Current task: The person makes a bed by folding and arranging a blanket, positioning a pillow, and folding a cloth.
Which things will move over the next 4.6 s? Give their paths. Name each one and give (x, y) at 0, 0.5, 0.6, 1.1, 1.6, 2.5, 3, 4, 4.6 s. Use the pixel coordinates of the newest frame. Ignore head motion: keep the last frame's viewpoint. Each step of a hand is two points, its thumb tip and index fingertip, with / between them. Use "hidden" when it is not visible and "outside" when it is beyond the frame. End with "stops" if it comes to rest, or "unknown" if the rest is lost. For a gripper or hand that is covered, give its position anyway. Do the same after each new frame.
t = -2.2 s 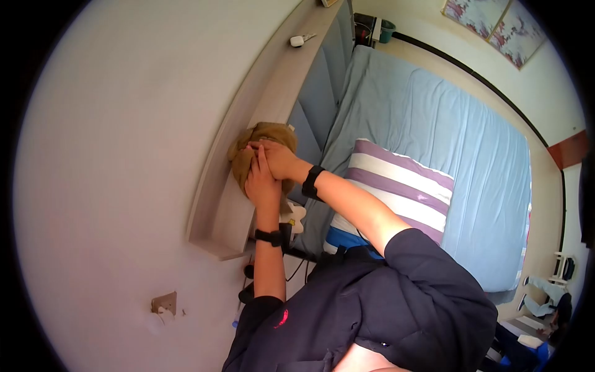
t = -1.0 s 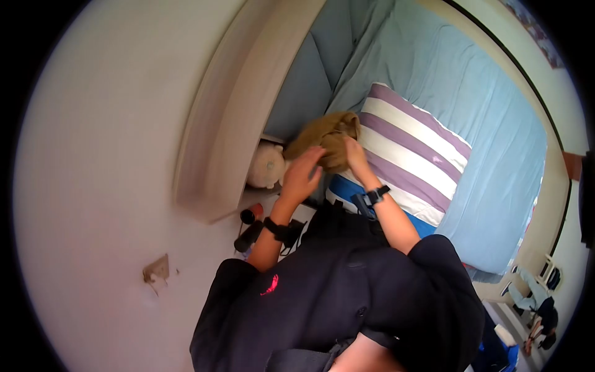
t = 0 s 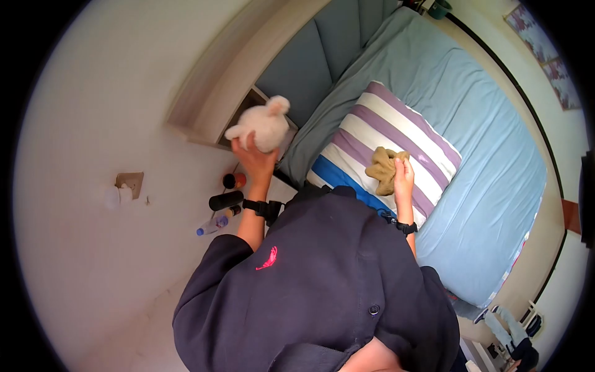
brown cloth: (385, 169) (369, 163) (372, 164) (375, 159) (376, 163) (372, 165) (323, 143) (237, 50) (275, 12)
white plush toy: (261, 126) (250, 112) (250, 114) (250, 109) (252, 109) (249, 116) stops
left hand: (274, 145)/(251, 131) (266, 129)/(238, 121) (267, 133)/(238, 125) (251, 102)/(230, 117) (244, 96)/(243, 100) (296, 147)/(264, 130) (303, 149)/(300, 131) (249, 79)/(231, 68) (279, 30)/(267, 19)
right hand: (397, 158)/(393, 162) (387, 155)/(385, 161) (387, 153)/(386, 159) (390, 150)/(389, 156) (385, 152)/(384, 159) (373, 159)/(377, 165) (344, 127)/(352, 128) (239, 69)/(232, 60) (274, 20)/(278, 10)

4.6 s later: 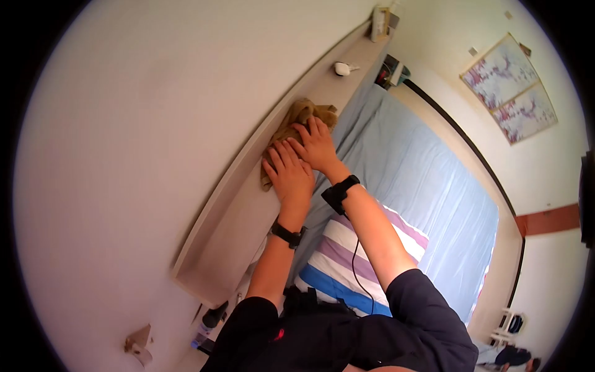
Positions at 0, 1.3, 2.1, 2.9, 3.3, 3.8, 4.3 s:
brown cloth: (296, 130) (384, 269) (418, 291) (417, 280) (409, 276) (417, 248) (366, 280)
left hand: (301, 161)/(287, 141) (357, 264)/(368, 257) (443, 303)/(439, 292) (414, 261)/(412, 241) (391, 268)/(395, 243) (385, 245)/(385, 238) (324, 280)/(328, 274)
right hand: (291, 140)/(296, 125) (409, 285)/(418, 275) (422, 314)/(421, 306) (459, 296)/(457, 288) (449, 297)/(451, 287) (447, 281)/(450, 277) (395, 310)/(396, 308)

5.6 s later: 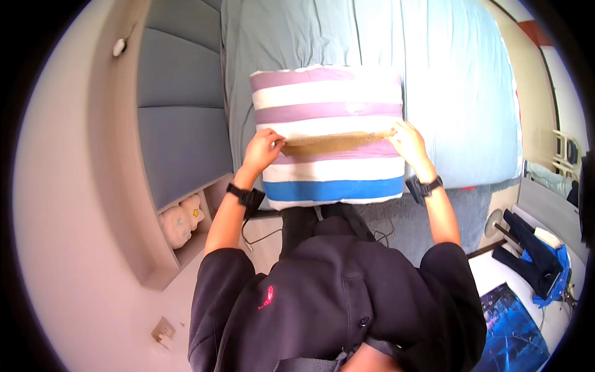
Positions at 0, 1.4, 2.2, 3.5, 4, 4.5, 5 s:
brown cloth: (335, 143) (324, 176) (265, 253) (194, 226) (154, 205) (149, 177) (151, 178)
left hand: (281, 145)/(282, 140) (293, 193)/(272, 165) (245, 279)/(260, 270) (165, 277)/(153, 268) (167, 235)/(144, 243) (152, 207)/(128, 215) (153, 215)/(133, 213)
right hand: (391, 141)/(393, 133) (349, 180)/(341, 160) (265, 275)/(244, 256) (174, 251)/(157, 228) (157, 242)/(141, 242) (142, 215)/(129, 204) (368, 223)/(372, 230)

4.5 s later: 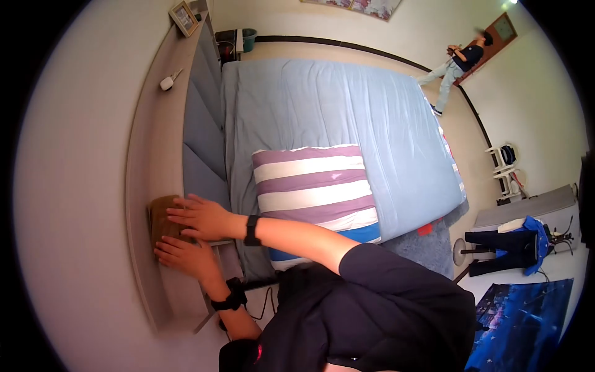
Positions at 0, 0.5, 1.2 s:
brown cloth: (167, 220) (168, 223) (156, 238)
left hand: (191, 234)/(162, 236) (195, 240)/(171, 232) (302, 256)/(296, 249)
right hand: (185, 235)/(171, 221) (363, 261)/(368, 266) (371, 236)/(376, 230)

